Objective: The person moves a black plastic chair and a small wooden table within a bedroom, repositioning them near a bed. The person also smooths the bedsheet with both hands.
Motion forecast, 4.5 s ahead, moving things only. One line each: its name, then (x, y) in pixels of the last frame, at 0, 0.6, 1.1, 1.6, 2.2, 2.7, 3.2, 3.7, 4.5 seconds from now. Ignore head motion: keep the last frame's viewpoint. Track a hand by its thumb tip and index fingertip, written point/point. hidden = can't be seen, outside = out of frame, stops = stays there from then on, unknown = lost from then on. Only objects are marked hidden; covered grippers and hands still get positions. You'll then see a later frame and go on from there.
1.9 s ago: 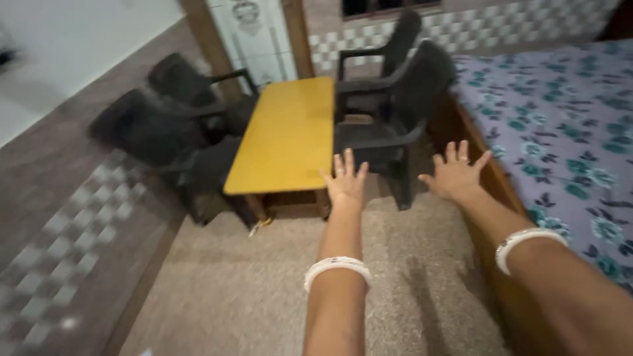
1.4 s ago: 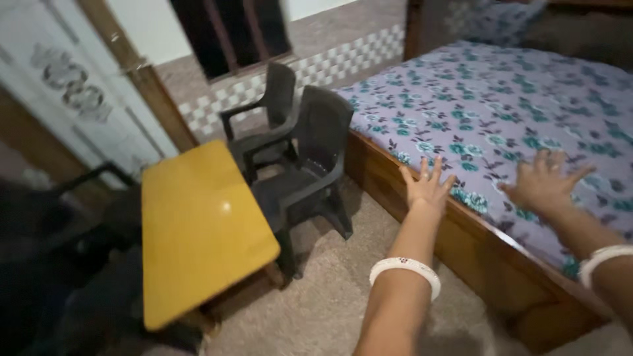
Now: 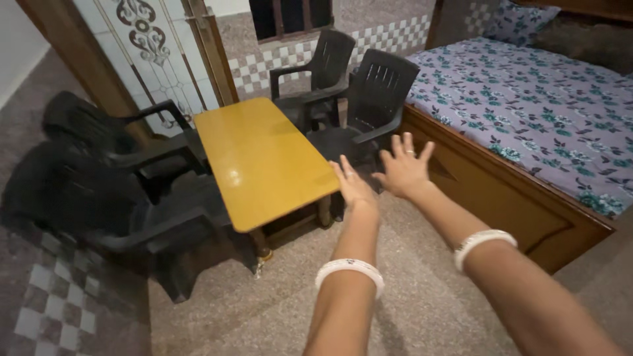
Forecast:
left hand: (371, 194)/(358, 175) (439, 192)/(435, 172) (381, 122)/(378, 111) (352, 89)/(350, 79) (385, 68)/(385, 59) (371, 72)/(371, 63) (346, 58)/(344, 49) (351, 54)/(346, 42) (346, 60)/(346, 47)
right hand: (376, 177)/(385, 151) (506, 200)/(526, 185) (417, 135)/(428, 123) (388, 91)/(392, 80) (400, 65)/(409, 56) (383, 75)/(392, 67) (356, 53)/(363, 47) (351, 58)/(357, 45) (351, 64)/(354, 50)

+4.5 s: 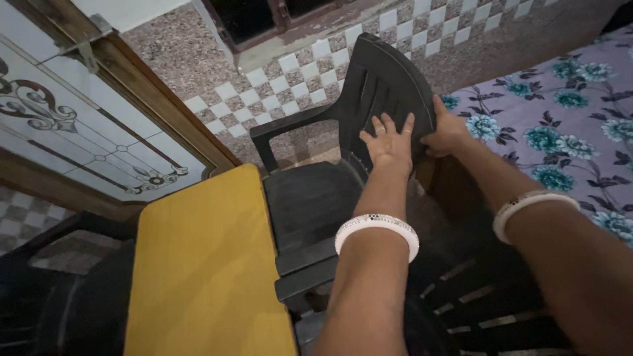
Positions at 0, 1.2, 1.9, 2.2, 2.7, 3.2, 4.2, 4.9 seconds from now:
black plastic armchair: (348, 163) (337, 149) stops
left hand: (401, 156)/(409, 112) (349, 193)/(355, 152) outside outside outside outside unknown
right hand: (422, 144)/(439, 98) (402, 190)/(413, 138) outside/(237, 350) outside outside unknown

